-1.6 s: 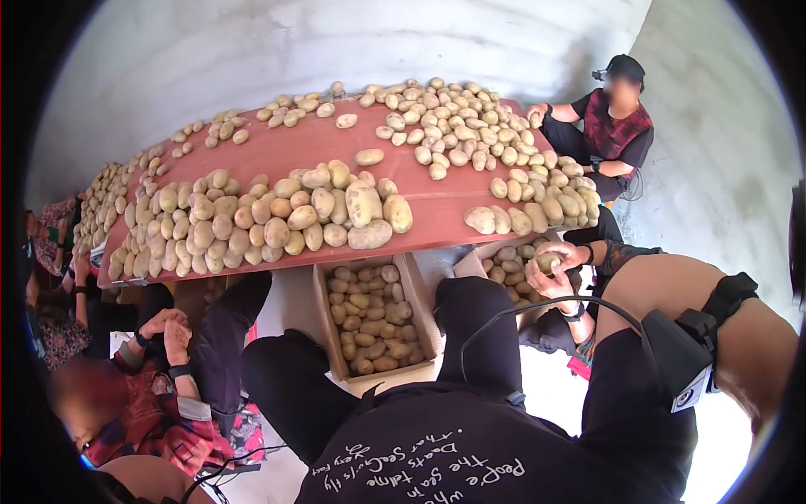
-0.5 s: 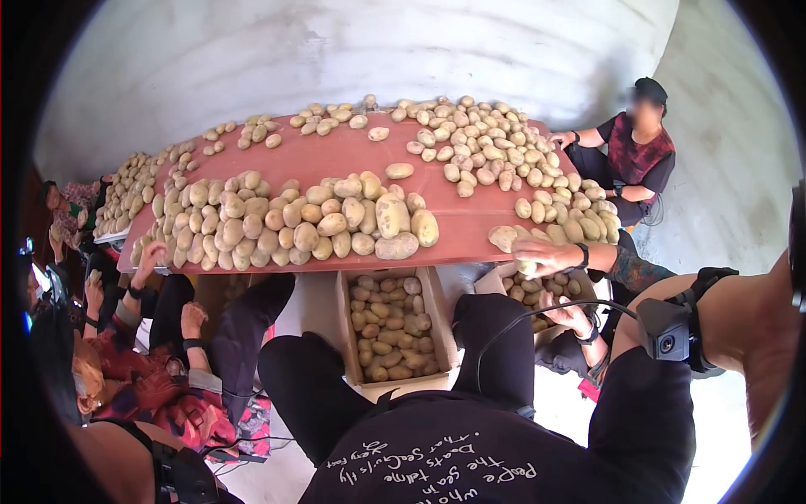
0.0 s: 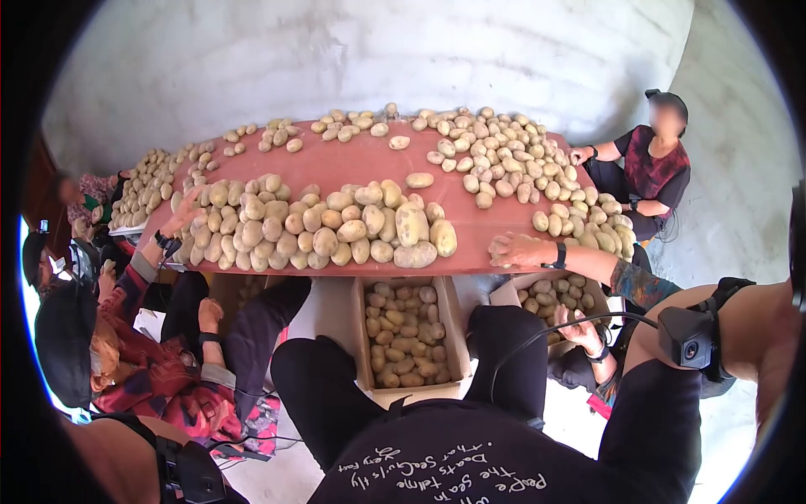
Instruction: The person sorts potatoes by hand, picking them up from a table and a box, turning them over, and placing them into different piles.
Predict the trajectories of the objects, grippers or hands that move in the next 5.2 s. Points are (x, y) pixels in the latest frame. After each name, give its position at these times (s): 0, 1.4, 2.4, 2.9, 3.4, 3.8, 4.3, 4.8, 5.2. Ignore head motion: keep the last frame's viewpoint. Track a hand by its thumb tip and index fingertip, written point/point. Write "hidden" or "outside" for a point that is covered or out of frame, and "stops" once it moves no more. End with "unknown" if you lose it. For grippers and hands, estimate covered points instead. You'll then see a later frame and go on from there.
large yellow oval potato: (443, 237) (443, 237) (441, 222) (471, 203) stops
small tan oval potato: (435, 213) (435, 213) (435, 213) (435, 213) (433, 210) (448, 185) (470, 197) stops
large lumpy speckled potato: (409, 226) (409, 226) (409, 226) (409, 226) (409, 226) (409, 226) (409, 226) (422, 216) (462, 242)
right hand: (515, 269)/(490, 255) (699, 398)/(686, 385) (433, 242)/(449, 224) (469, 215)/(482, 202) (432, 224)/(429, 206) (444, 197)/(441, 182) (440, 200)/(446, 192) (426, 219)/(428, 204) (465, 232)/(459, 223)

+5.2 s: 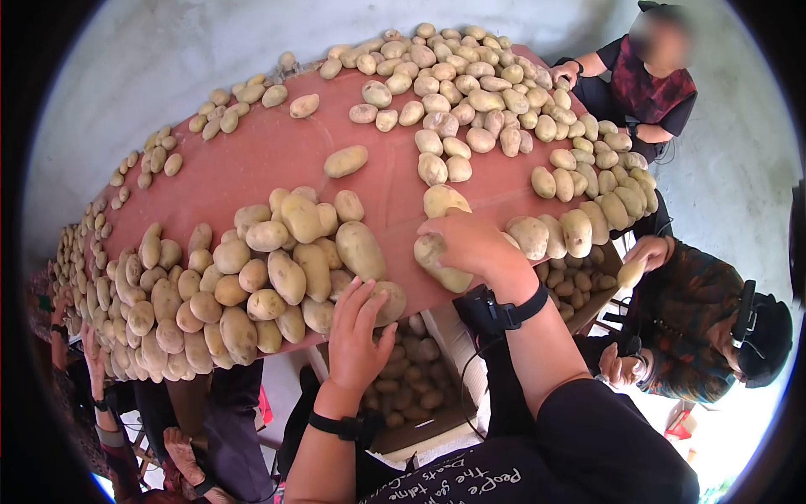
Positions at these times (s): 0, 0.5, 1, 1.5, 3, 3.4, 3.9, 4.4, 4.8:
large lumpy speckled potato: (441, 262) (443, 261) (446, 256) (459, 251) stops
large greyish oblong potato: (388, 302) (384, 303) (415, 301) (432, 274) stops
large long brownish potato: (361, 252) (361, 252) (361, 252) (361, 252) (405, 220) (406, 218) (408, 215) stops
smooth tan oblong potato: (345, 161) (345, 161) (345, 161) (345, 161) (345, 161) (332, 165) (369, 164) (408, 166) (408, 166)
left hand: (388, 328)/(385, 295) (382, 329)/(377, 290) (415, 305)/(395, 282) (436, 305)/(408, 267) (359, 327)/(356, 310) (342, 327)/(340, 312) (346, 327)/(341, 312) (337, 330)/(331, 312) (332, 319)/(329, 301)
right hand: (445, 252)/(431, 234) (448, 256)/(429, 238) (452, 235)/(428, 231) (430, 236)/(411, 216) (378, 210)/(368, 184) (339, 168)/(330, 160) (393, 159)/(396, 147) (334, 273)/(324, 233) (304, 262)/(293, 216)

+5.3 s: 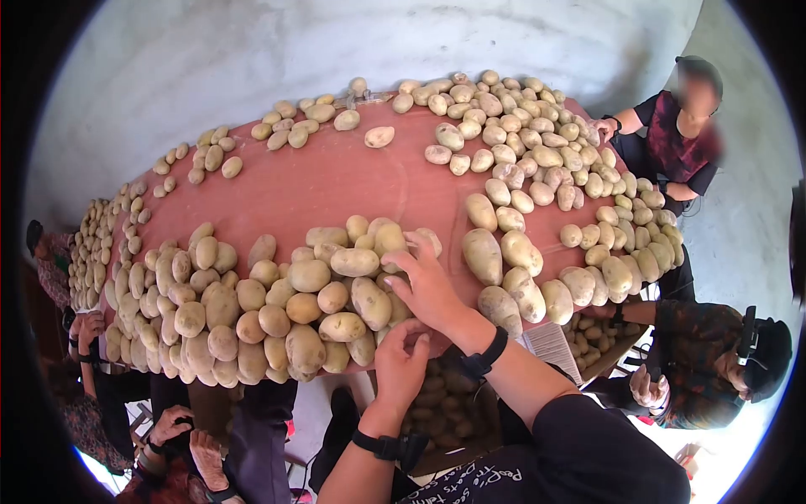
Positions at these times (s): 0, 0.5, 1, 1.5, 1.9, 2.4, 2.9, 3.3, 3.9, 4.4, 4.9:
knobbly yellow potato: (390, 243) (390, 243) (390, 243) (395, 248) (425, 239) (505, 223) stops
pale yellow oval potato: hidden hidden hidden hidden (419, 260) (419, 260) (419, 260) (420, 257) (516, 256) stops
left hand: (426, 337)/(425, 325) (425, 335)/(425, 322) (422, 335)/(423, 321) (423, 329)/(426, 317) (423, 329)/(424, 317) (423, 333)/(424, 321) (421, 331)/(424, 322) (423, 332)/(425, 321) (425, 333)/(428, 324) (438, 335)/(442, 324) (437, 337)/(440, 325)
right hand: (393, 281)/(385, 258) (401, 280)/(389, 260) (400, 274)/(394, 243) (402, 266)/(397, 236) (439, 241)/(440, 222) (510, 232)/(518, 211) (422, 285)/(417, 252) (425, 269)/(425, 241) (529, 247)/(531, 246) (431, 273)/(425, 257) (425, 265)/(414, 256)

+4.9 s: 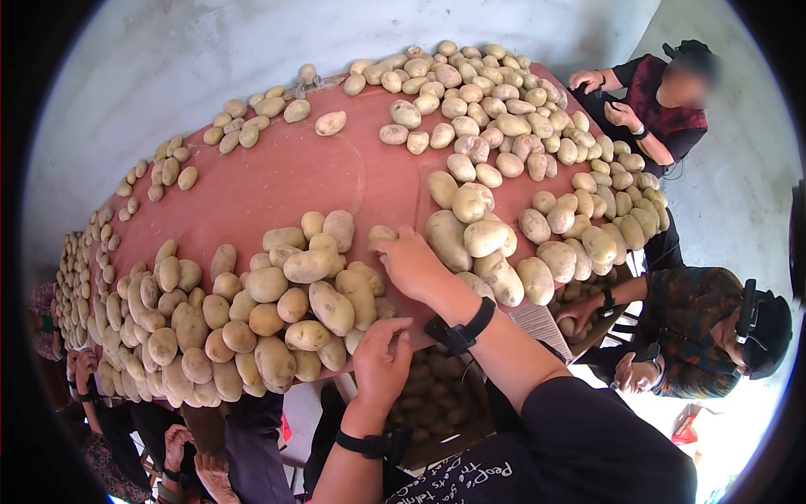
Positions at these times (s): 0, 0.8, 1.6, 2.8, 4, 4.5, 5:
small beige oval potato: (383, 237) (429, 203) stops
medium tan potato: (366, 277) (366, 277) (376, 279) (468, 175) stops
long tan potato: (355, 297) (355, 297) (355, 297) (355, 297) (393, 254) (403, 216) (398, 234)
left hand: (405, 336)/(407, 323) (410, 336)/(411, 322) (388, 337)/(383, 319) (389, 337)/(383, 315) (385, 344)/(378, 323) stops
right hand: (386, 258)/(374, 249) (426, 234)/(430, 210) (385, 293)/(367, 265) (469, 183)/(481, 163) (408, 266)/(389, 243) (425, 229)/(406, 207) (412, 239)/(394, 224)

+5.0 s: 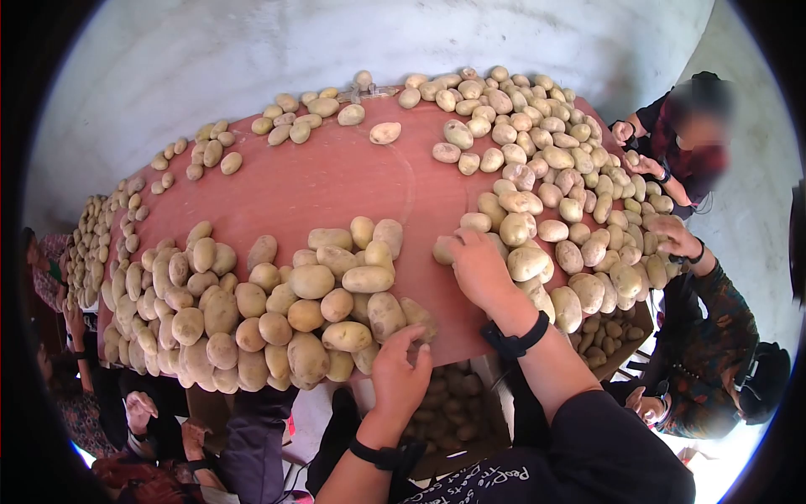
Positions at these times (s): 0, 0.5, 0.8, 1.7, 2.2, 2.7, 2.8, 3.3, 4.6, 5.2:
long tan potato: (448, 249) (457, 194) (444, 202) (468, 199) stops
blemished oblong potato: (387, 316) (387, 316) (387, 316) (408, 313) (473, 282) (464, 284) (465, 287) (469, 299) stops
slender pale oblong potato: (368, 278) (368, 278) (368, 278) (368, 278) (368, 278) (368, 278) (368, 278) (401, 292) (489, 227) (505, 213)
left hand: (425, 348)/(421, 330) (426, 352)/(420, 332) (427, 358)/(419, 336) (434, 365)/(434, 342) stops
right hand: (461, 256)/(446, 239) (460, 202)/(455, 192) (432, 216)/(436, 209) (408, 320)/(411, 272) (474, 287)/(470, 257) (462, 289)/(456, 269) (444, 296)/(438, 269) (408, 308)/(411, 283) (491, 246)/(493, 219) (505, 224)/(520, 210)

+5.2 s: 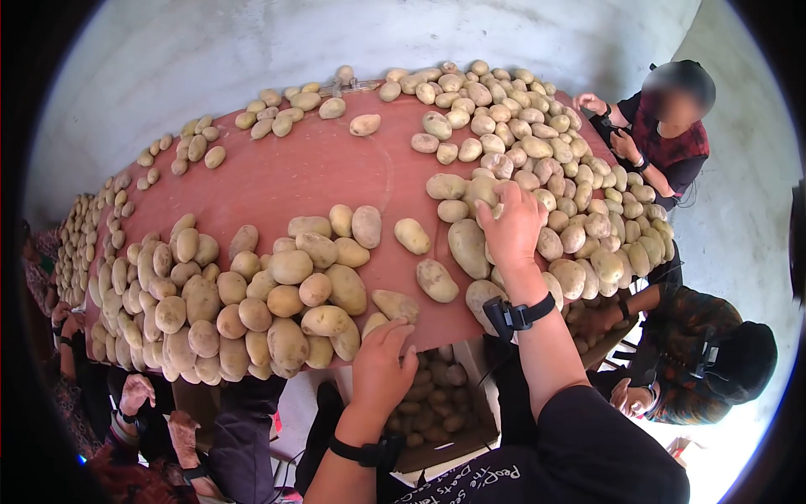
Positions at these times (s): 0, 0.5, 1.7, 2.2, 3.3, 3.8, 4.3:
small yellowish oblong potato: (412, 236) (412, 236) (412, 236) (409, 231) (432, 223) stops
tapered brownish potato: (395, 306) (395, 306) (395, 306) (395, 306) (390, 303) (398, 305) (449, 209)
right hand: (481, 208)/(495, 193) (474, 215)/(482, 193) (424, 285)/(421, 270) (411, 272)/(408, 250) (401, 315)/(388, 288) (406, 322)/(395, 295) (451, 232)/(453, 200)

